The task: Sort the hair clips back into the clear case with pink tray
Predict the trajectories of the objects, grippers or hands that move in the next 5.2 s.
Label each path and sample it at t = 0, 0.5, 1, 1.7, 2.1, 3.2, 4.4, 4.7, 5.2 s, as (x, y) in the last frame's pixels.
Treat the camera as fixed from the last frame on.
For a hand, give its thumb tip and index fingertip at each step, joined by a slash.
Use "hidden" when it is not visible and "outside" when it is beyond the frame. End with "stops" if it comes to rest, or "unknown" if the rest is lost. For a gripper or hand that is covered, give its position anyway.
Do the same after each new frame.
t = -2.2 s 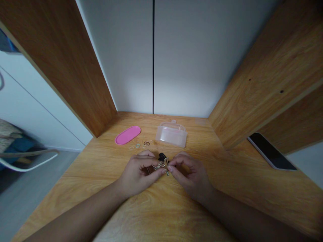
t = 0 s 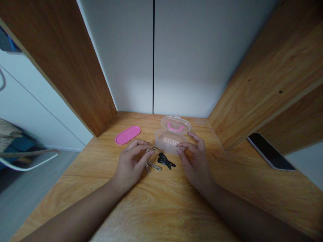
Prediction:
gold bow hair clip: (152, 148) (147, 143) (155, 142) (167, 141) stops
long gold hair clip: (147, 168) (147, 168) (147, 168) (147, 168) (146, 168) (143, 166) (149, 167) (154, 174) (157, 167)
long gold hair clip: (155, 167) (155, 167) (155, 167) (155, 167) (155, 167) hidden hidden (168, 179) (169, 169)
left hand: (151, 151)/(154, 149) (145, 146)/(149, 142) (150, 148)/(155, 137) (152, 154)/(159, 149) (161, 176)/(164, 165) (151, 157)/(151, 156) (163, 170)/(162, 175) (171, 181)/(166, 186) (153, 155)/(161, 154)
right hand: (180, 149)/(178, 147) (178, 153)/(173, 152) (178, 152)/(173, 151) (182, 149)/(181, 141) (181, 150)/(180, 142) (164, 180)/(160, 176) (162, 181)/(163, 164) (163, 184)/(162, 166) (174, 174)/(163, 168)

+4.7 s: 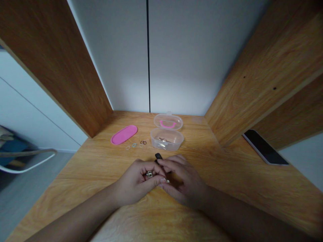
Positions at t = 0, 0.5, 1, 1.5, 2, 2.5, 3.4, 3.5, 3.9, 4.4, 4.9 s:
long gold hair clip: (149, 174) (153, 167) (156, 160) (150, 154) (153, 152) (154, 153) (152, 157) (152, 157) (153, 155) (155, 154) (155, 152)
long gold hair clip: (165, 179) (165, 168) (160, 188) (167, 165) (167, 155) (166, 156) (163, 159) (163, 159) (164, 159) (172, 158) (170, 155)
left hand: (167, 180)/(163, 185) (149, 155)/(158, 153) (156, 164)/(161, 158) (150, 154)/(151, 148) (149, 153)/(148, 149) (151, 156)/(151, 152) (153, 154)/(155, 146) (154, 155)/(155, 146) (155, 158)/(156, 146) (158, 162)/(157, 156) (158, 160)/(157, 156)
right hand: (160, 183)/(158, 165) (171, 173)/(159, 168) (168, 190)/(154, 187) (172, 172)/(161, 163) (170, 164)/(171, 160) (175, 158)/(172, 157) (171, 161)/(167, 159) (171, 161)/(166, 159) (171, 161)/(168, 156) (173, 159)/(167, 150) (168, 163)/(166, 148)

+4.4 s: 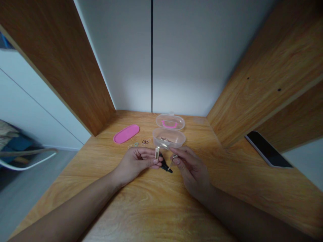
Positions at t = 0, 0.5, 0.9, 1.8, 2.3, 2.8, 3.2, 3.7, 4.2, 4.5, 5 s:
long gold hair clip: (157, 153) (157, 152) (157, 148) (162, 151) (160, 151) (161, 151) (163, 155) (167, 161) (162, 156) (167, 139) (165, 140)
long gold hair clip: (174, 157) (172, 155) (174, 149) (169, 152) (169, 152) (169, 153) (167, 156) (169, 163) (164, 158) (168, 139) (175, 139)
left hand: (160, 161)/(159, 156) (160, 159)/(159, 155) (161, 158)/(160, 159) (161, 162)/(160, 165) (164, 164)/(162, 166) (163, 164)/(162, 166) (163, 167)/(164, 168) (163, 170)/(164, 170) (160, 164)/(158, 167) (159, 145)/(156, 146) (168, 131)/(165, 133)
right hand: (175, 159)/(169, 149) (169, 162)/(168, 148) (171, 157)/(169, 162) (166, 165)/(166, 170) (165, 165)/(166, 172) (165, 166)/(164, 171) (164, 167)/(164, 173) (163, 167)/(164, 172) (162, 171)/(162, 173) stops

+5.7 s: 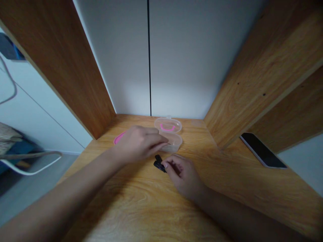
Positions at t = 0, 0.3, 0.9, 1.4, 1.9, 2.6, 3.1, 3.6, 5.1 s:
black snap hair clip: (158, 159) (158, 159) hidden hidden (155, 164) (159, 163) (151, 149) (152, 148) (157, 148)
black snap hair clip: (159, 166) (159, 166) (157, 167) (155, 168) (160, 168) (161, 164) (164, 152) (167, 153) (164, 147)
left hand: (164, 145)/(163, 144) (158, 173)/(159, 161) (157, 170)/(152, 166) (153, 171)/(153, 167) (155, 167)/(150, 165) (160, 165)/(159, 165) (153, 151)/(156, 151) (157, 154)/(157, 154) (157, 159)/(159, 167)
right hand: (165, 164)/(163, 168) (168, 161)/(165, 165) (162, 173)/(161, 168) (163, 169)/(163, 170) (162, 168)/(159, 169) (161, 167)/(166, 174) (169, 157)/(167, 159) (169, 156)/(167, 155) (167, 159)/(168, 163)

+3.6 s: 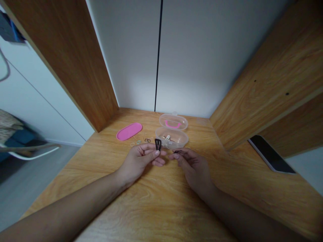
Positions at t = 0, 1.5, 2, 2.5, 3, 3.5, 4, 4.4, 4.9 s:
black snap hair clip: (158, 145) (164, 146) (163, 145) (163, 145) (164, 146) (164, 147) (163, 148) (168, 156) (170, 162)
black snap hair clip: (178, 153) (174, 145) (174, 145) (173, 145) (173, 147) (173, 147) (173, 149) (171, 156) (172, 161)
left hand: (163, 152)/(162, 152) (163, 157)/(164, 165) (165, 159)/(160, 174) (165, 160)/(163, 173) (166, 161)/(162, 174) (167, 162)/(161, 176) (166, 162)/(161, 176) (166, 167)/(165, 175) (165, 169)/(167, 172)
right hand: (175, 154)/(173, 153) (173, 157)/(173, 162) (173, 157)/(173, 161) (174, 158)/(174, 163) (173, 159)/(173, 163) (173, 160)/(173, 164) (173, 162)/(172, 165) (169, 165)/(173, 172) (169, 166)/(170, 167)

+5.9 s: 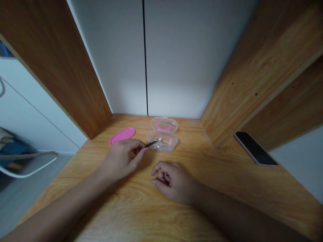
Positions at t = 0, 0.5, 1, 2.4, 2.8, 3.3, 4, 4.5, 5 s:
pink oval tray: (122, 136) (122, 136) (122, 136) (122, 136) (122, 135) (122, 135) (157, 133) (165, 136) (163, 138)
black snap hair clip: (151, 144) (168, 138) (166, 142) (166, 142) (166, 142) (166, 142) (166, 142) (166, 142) hidden
black snap hair clip: (151, 144) (168, 139) (167, 143) (167, 143) (167, 143) (167, 143) (167, 143) (167, 143) hidden
left hand: (145, 149)/(145, 151) (159, 138)/(160, 134) (161, 124)/(157, 121) (140, 151)/(143, 149) (129, 140)/(129, 134) (126, 138)/(119, 130) (154, 141)/(157, 127) (159, 140)/(165, 130) (158, 146)/(162, 137)
right hand: (157, 182)/(154, 177) (157, 181)/(153, 177) (157, 181)/(153, 177) (156, 182)/(153, 182) stops

